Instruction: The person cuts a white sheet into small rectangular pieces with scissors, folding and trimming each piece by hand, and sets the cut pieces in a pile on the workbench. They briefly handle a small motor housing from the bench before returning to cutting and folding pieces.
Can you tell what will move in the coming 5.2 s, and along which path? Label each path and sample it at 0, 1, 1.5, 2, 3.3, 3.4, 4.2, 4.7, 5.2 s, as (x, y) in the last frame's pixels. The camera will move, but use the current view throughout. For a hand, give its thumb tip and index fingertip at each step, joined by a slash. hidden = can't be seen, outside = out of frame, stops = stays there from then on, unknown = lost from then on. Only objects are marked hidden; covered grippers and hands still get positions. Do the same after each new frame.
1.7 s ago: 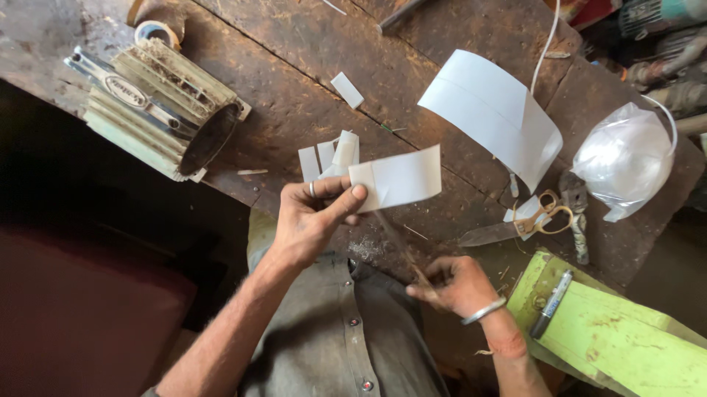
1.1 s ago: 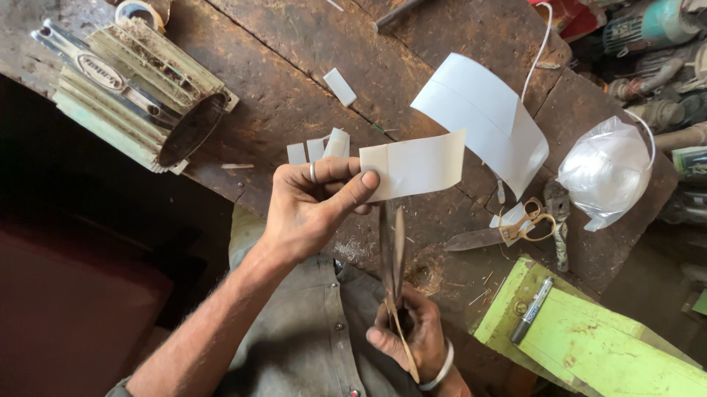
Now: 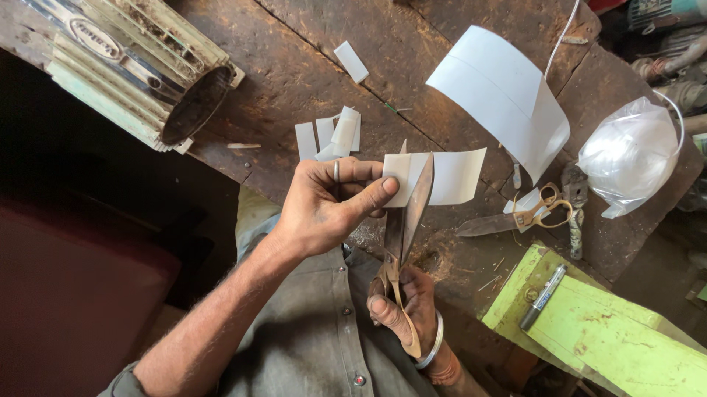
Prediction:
large brass-handled scissors: (393, 262) (391, 264) (382, 253) (380, 249) (384, 237) (384, 233) (390, 220) (394, 212) (394, 212)
white plastic strip: (442, 179) (438, 181) (423, 174) (412, 168) (415, 178) (410, 169) (398, 150) (398, 146) (399, 139)
small white rectangular piece: (397, 178) (395, 180) (388, 173) (381, 170) (387, 181) (385, 177) (324, 129) (331, 125) (350, 166)
left hand: (391, 187)/(394, 179) (389, 187)/(391, 180) (383, 180)/(387, 173) (377, 176)/(384, 173) (385, 185)/(390, 186) (384, 180)/(389, 183) (327, 136)/(324, 128) (339, 132)/(337, 129) (357, 162)/(361, 159)
right hand: (374, 304)/(379, 297) (364, 293)/(378, 296) (360, 274)/(367, 274) (357, 275)/(367, 276) (358, 258)/(363, 262) (359, 252)/(363, 258) (406, 249)/(409, 229) (390, 156)/(422, 121) (383, 133)/(415, 98)

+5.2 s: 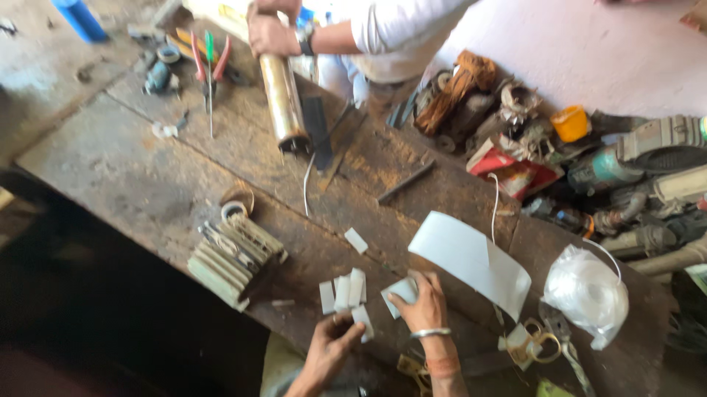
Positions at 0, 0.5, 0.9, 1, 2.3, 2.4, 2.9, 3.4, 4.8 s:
large brass-handled scissors: (407, 364) hidden hidden hidden hidden hidden hidden hidden outside
white plastic strip: (400, 296) (387, 320) (385, 332) (384, 330) (389, 331) (390, 332) (400, 339) (397, 342) (378, 301)
small white rectangular piece: (362, 322) (358, 314) (362, 332) (360, 333) (366, 335) (368, 337) (378, 342) (373, 348) (357, 307)
left hand: (368, 318)/(371, 315) (359, 314)/(361, 298) (356, 335)/(357, 321) (354, 337)/(355, 321) (354, 351)/(363, 343) (355, 353)/(364, 343) (364, 360)/(373, 350) (358, 365)/(369, 354) (355, 316)/(360, 307)
right hand: (388, 292)/(408, 263) (379, 315)/(387, 303) (378, 335)/(379, 315) (375, 334)/(377, 320) (378, 351)/(373, 340) (378, 353)/(374, 338) (385, 358)/(381, 345) (382, 362)/(380, 346) outside

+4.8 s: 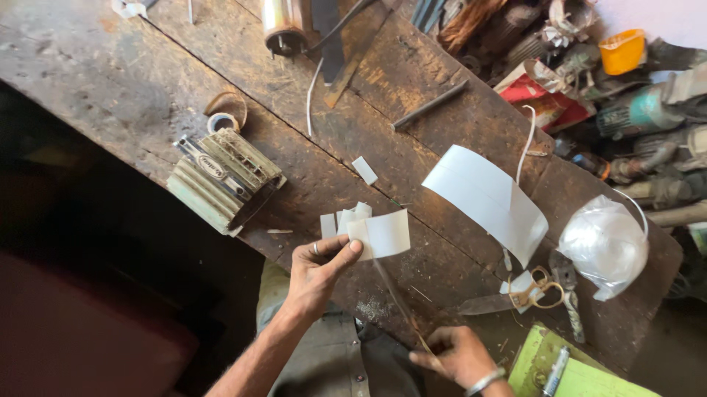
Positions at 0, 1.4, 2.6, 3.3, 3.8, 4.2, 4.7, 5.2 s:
large brass-handled scissors: (412, 324) (402, 344) (399, 347) (397, 347) (395, 342) (396, 336) (393, 321) (389, 305)
white plastic strip: (383, 235) (431, 264) (431, 266) (429, 267) (426, 264) (423, 259) (419, 256) (407, 251)
small white rectangular piece: (359, 238) (397, 262) (398, 264) (396, 265) (394, 262) (396, 260) (394, 254) (389, 250)
left hand: (356, 248)/(362, 238) (391, 274)/(395, 265) (393, 275)/(396, 266) (391, 275)/(393, 267) (390, 271)/(393, 263) (391, 270)/(395, 260) (393, 261)/(396, 259) (386, 255)/(391, 252)
right hand: (415, 358)/(425, 349) (384, 382)/(388, 375) (380, 383)/(385, 376) (373, 376)/(384, 375) (370, 369)/(382, 377) (370, 363)/(379, 369) (370, 343)/(373, 340) (367, 325)/(376, 343)

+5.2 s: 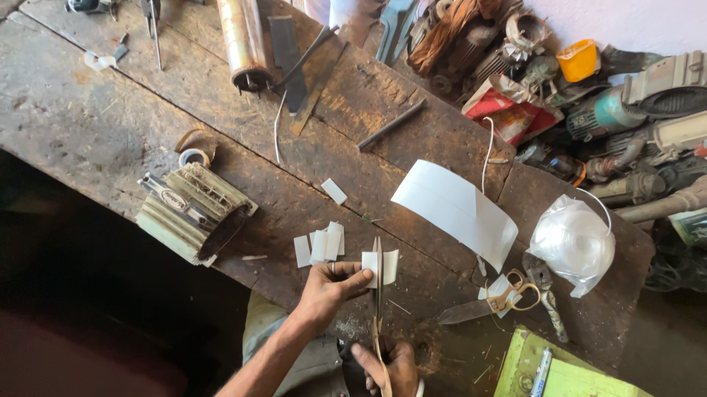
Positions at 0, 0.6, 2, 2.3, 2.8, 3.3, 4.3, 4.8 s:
large brass-handled scissors: (377, 323) (426, 314) (427, 291) (427, 291) (427, 291) (427, 291) (427, 291) (429, 304)
white plastic strip: (388, 267) (378, 275) (373, 308) (370, 296) (382, 301) (382, 308) (358, 302) (366, 276)
small white rectangular piece: (370, 268) (329, 256) (357, 306) (356, 297) (368, 302) (368, 308) (346, 303) (350, 279)
left hand: (367, 273)/(373, 269) (325, 261)/(323, 258) (348, 313)/(354, 307) (348, 309)/(351, 304) (357, 311)/(365, 307) (350, 321)/(364, 312) (340, 311)/(345, 308) (346, 289)/(352, 283)
right hand: (357, 347)/(368, 364) (411, 335)/(429, 346) (376, 302)/(376, 287) (373, 307)/(372, 275) (375, 311)/(382, 276) (373, 319)/(384, 278) (401, 314)/(412, 289) (424, 344)/(434, 327)

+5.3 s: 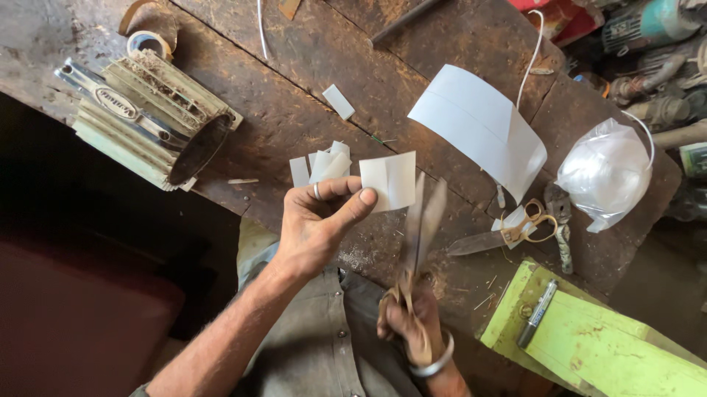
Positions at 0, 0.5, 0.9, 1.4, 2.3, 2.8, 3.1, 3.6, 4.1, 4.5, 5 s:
large brass-handled scissors: (408, 278) (401, 290) (398, 289) (394, 289) (391, 292) (388, 284) (389, 276) (389, 261) (389, 246) (443, 234) (444, 225)
white plastic strip: (392, 181) (422, 207) (421, 210) (416, 212) (427, 213) (419, 210) (417, 205) (408, 205) (395, 198) stops
small white rectangular piece: (373, 183) (401, 207) (402, 211) (398, 213) (398, 214) (393, 212) (391, 205) (385, 204) (366, 204) (325, 179) (300, 187)
left hand: (369, 197)/(371, 186) (393, 220)/(398, 212) (394, 227)/(395, 219) (390, 229)/(391, 220) (389, 228)/(391, 220) (385, 225)/(387, 216) (384, 217)/(388, 211) (380, 212)/(383, 208) (364, 206)/(365, 205) (320, 190)/(316, 184) (298, 192)/(281, 164)
right hand: (395, 314)/(391, 315) (374, 329)/(379, 319) (370, 327)/(377, 318) (368, 328)/(375, 317) (362, 318)/(373, 323) (356, 313)/(368, 323) (354, 304)/(363, 313) (357, 287)/(357, 294) (361, 272)/(362, 285) (417, 257)/(439, 270) (425, 235)/(428, 217)

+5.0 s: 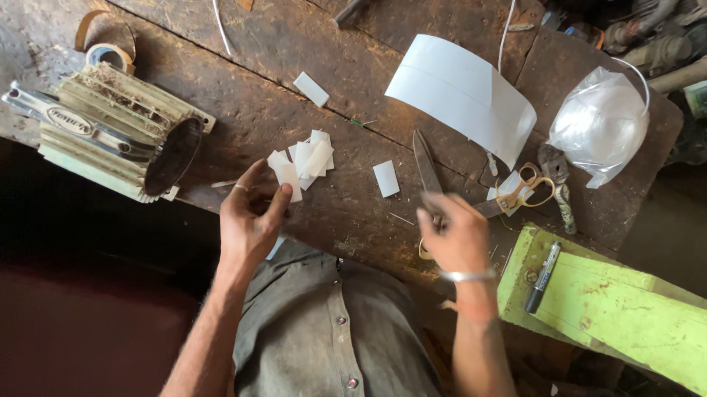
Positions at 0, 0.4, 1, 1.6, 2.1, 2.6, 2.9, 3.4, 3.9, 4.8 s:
large brass-handled scissors: (434, 201) (433, 205) (433, 205) (433, 205) (433, 205) (433, 205) (433, 205) (433, 205) (433, 205) (420, 230)
white plastic strip: (386, 179) (395, 176) (364, 215) (374, 226) (374, 234) (372, 234) (371, 235) (369, 237) (361, 233) (348, 195)
small white rectangular piece: (289, 182) (297, 218) (343, 216) (365, 228) (369, 236) (365, 236) (364, 238) (363, 239) (355, 234) (342, 198)
left hand: (287, 187)/(268, 161) (296, 218)/(296, 208) (334, 224)/(337, 215) (355, 239)/(358, 231) (349, 246)/(362, 240) (347, 254)/(360, 242) (346, 255)/(358, 242) (345, 257)/(357, 246) (349, 248)/(357, 244) (341, 206)/(345, 200)
right hand: (421, 213)/(423, 195) (397, 185)/(394, 158) (368, 226)/(353, 214) (379, 236)/(367, 222) (376, 246)/(368, 226) (374, 246)/(374, 220) (373, 248)/(372, 222) (371, 249)/(370, 224) (369, 252)/(365, 229) (422, 246)/(414, 267)

